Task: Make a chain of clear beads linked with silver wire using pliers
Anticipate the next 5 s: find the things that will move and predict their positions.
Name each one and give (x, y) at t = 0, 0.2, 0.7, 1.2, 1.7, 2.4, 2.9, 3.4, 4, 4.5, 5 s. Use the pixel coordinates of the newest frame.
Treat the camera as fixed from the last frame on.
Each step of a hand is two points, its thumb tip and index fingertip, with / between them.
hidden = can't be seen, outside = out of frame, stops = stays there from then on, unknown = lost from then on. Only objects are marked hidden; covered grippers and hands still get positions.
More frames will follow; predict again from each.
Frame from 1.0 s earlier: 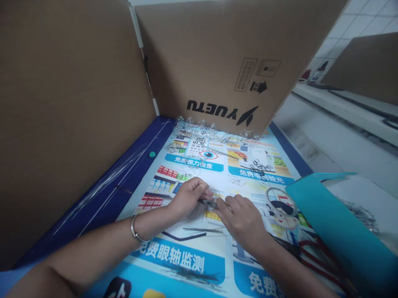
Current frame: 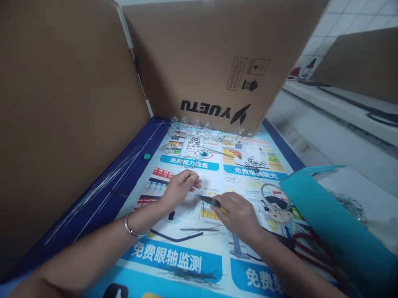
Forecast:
yellow-handled pliers: (216, 203) (225, 194) (227, 188) (227, 189) (225, 189) (224, 190) (223, 191) (222, 192) (221, 192) (221, 193) (220, 195)
clear bead and silver wire chain: (200, 184) (204, 181) (212, 184) (203, 191) (204, 192) (202, 192) (201, 192) (201, 192) (202, 193) (205, 195) (207, 197)
left hand: (197, 177)/(199, 181) (201, 178)/(203, 182) (211, 185)/(214, 185) (200, 192)/(200, 193) (200, 191)/(200, 193) (197, 193)/(196, 193) (196, 190)/(196, 191) (198, 192)/(196, 193) (197, 193)/(197, 194) (201, 196)/(202, 199) (204, 199)/(205, 202)
right hand: (215, 206)/(215, 199) (222, 196)/(219, 193) (226, 191)/(221, 191) (224, 191)/(220, 190) (223, 193)/(219, 191) (221, 194)/(219, 192) (221, 196)/(219, 193) (220, 196)/(218, 194) (219, 196)/(218, 193) (219, 197)/(218, 194) (217, 200)/(216, 199)

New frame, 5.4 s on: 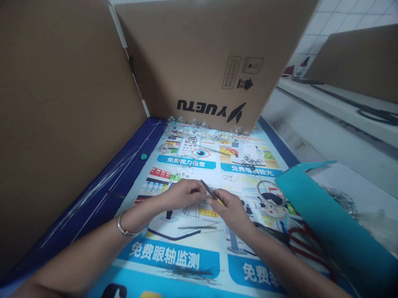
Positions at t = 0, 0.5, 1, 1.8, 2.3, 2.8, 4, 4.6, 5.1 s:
clear bead and silver wire chain: (207, 197) (203, 191) (198, 187) (200, 191) stops
left hand: (205, 195)/(205, 200) (203, 182)/(198, 186) (199, 175)/(194, 180) (201, 180)/(195, 184) (202, 181)/(195, 184) (202, 181)/(195, 184) (201, 181)/(198, 185) (200, 179)/(196, 184) (202, 182)/(198, 187)
right hand: (210, 200)/(211, 204) (216, 196)/(215, 192) (224, 195)/(220, 189) (224, 196)/(218, 191) (224, 197)/(217, 191) (223, 196)/(217, 192) (216, 200)/(218, 194) (219, 198)/(216, 191) (219, 199)/(213, 195)

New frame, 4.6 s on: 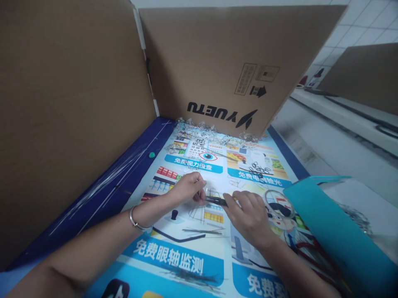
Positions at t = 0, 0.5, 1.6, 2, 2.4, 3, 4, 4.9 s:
clear bead and silver wire chain: (206, 191) (207, 194) (208, 194) (208, 193) (209, 193) (209, 187) (206, 200) (207, 198)
left hand: (208, 183)/(203, 187) (209, 186)/(205, 190) (210, 187)/(206, 192) (210, 185)/(206, 191) (210, 188)/(208, 194) (207, 183)/(205, 189) (200, 202)/(196, 206) (203, 199)/(202, 200)
right hand: (227, 203)/(224, 196) (226, 204)/(220, 199) (225, 206)/(220, 200) (220, 209)/(219, 201) (217, 211)/(220, 206) (223, 201)/(222, 198) stops

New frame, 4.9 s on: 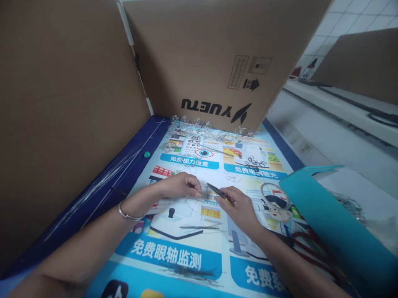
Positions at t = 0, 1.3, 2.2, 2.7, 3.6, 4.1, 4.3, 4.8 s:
yellow-handled pliers: (221, 194) (219, 198) (218, 198) (218, 198) (217, 198) (217, 199) (219, 196) (212, 200)
clear bead and silver wire chain: (203, 195) (205, 192) (205, 191) (205, 192) (207, 188) (208, 189) (204, 186) (205, 191)
left hand: (199, 196)/(199, 197) (203, 180)/(198, 182) (204, 181)/(199, 182) (204, 181)/(199, 182) (205, 176)/(199, 180) (205, 179)/(200, 182) (203, 178)/(197, 180) (207, 185)/(203, 187)

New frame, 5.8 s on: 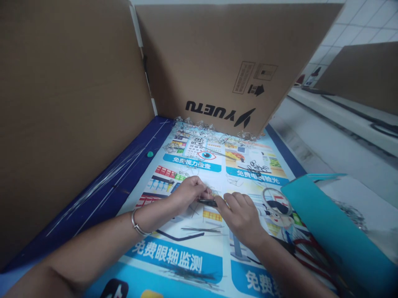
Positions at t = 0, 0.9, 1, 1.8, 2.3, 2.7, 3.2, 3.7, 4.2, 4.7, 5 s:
yellow-handled pliers: (214, 204) (216, 206) (216, 207) (233, 189) (232, 190) (231, 190) (229, 191) (228, 192) (221, 198) (225, 197) (229, 195)
clear bead and silver wire chain: (208, 194) (213, 193) (213, 193) (206, 188) (203, 191) (201, 197) (202, 197) (202, 199) (212, 200) (215, 200) (218, 197)
left hand: (209, 188)/(205, 189) (210, 189)/(208, 194) (210, 189)/(209, 195) (201, 188)/(202, 192) (199, 190)/(197, 189) (193, 197)/(192, 200) (195, 201)/(193, 201) (193, 200)/(196, 203) (206, 203)/(204, 206) (211, 194)/(212, 197) (216, 192)/(217, 197)
right hand: (221, 204)/(216, 199) (215, 210)/(218, 204) (215, 210)/(217, 205) (230, 190)/(227, 193) (228, 191)/(225, 193) (227, 192)/(224, 192) (226, 193)/(223, 193) (225, 195)/(222, 194) (219, 202)/(216, 199) (220, 202)/(220, 207) (222, 199)/(221, 204)

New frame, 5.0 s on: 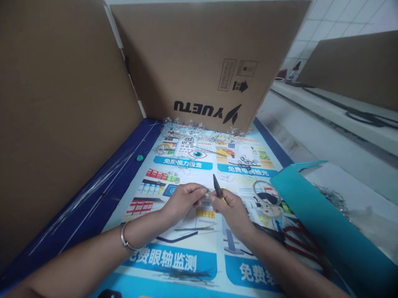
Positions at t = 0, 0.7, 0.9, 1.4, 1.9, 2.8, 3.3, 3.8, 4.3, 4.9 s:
yellow-handled pliers: (219, 191) (215, 195) (214, 196) (215, 196) (214, 197) (213, 199) (212, 203) (210, 200) (206, 201) (206, 202)
clear bead and silver wire chain: (208, 195) (197, 188) (197, 189) (197, 190) (198, 192) (200, 193) stops
left hand: (206, 190)/(208, 195) (195, 175)/(195, 182) (196, 176)/(195, 183) (197, 178)/(196, 187) (198, 180)/(196, 188) (198, 184)/(197, 193) (201, 195)/(200, 199) (200, 182)/(199, 190) (200, 184)/(202, 192) (201, 185)/(203, 193)
right hand: (212, 197)/(212, 201) (217, 196)/(216, 192) (217, 197)/(216, 192) (218, 196)/(217, 191) (219, 196)/(216, 192) (215, 200)/(216, 198) (214, 205)/(217, 204) (217, 199)/(212, 195) (215, 200)/(210, 196) (214, 200)/(209, 197)

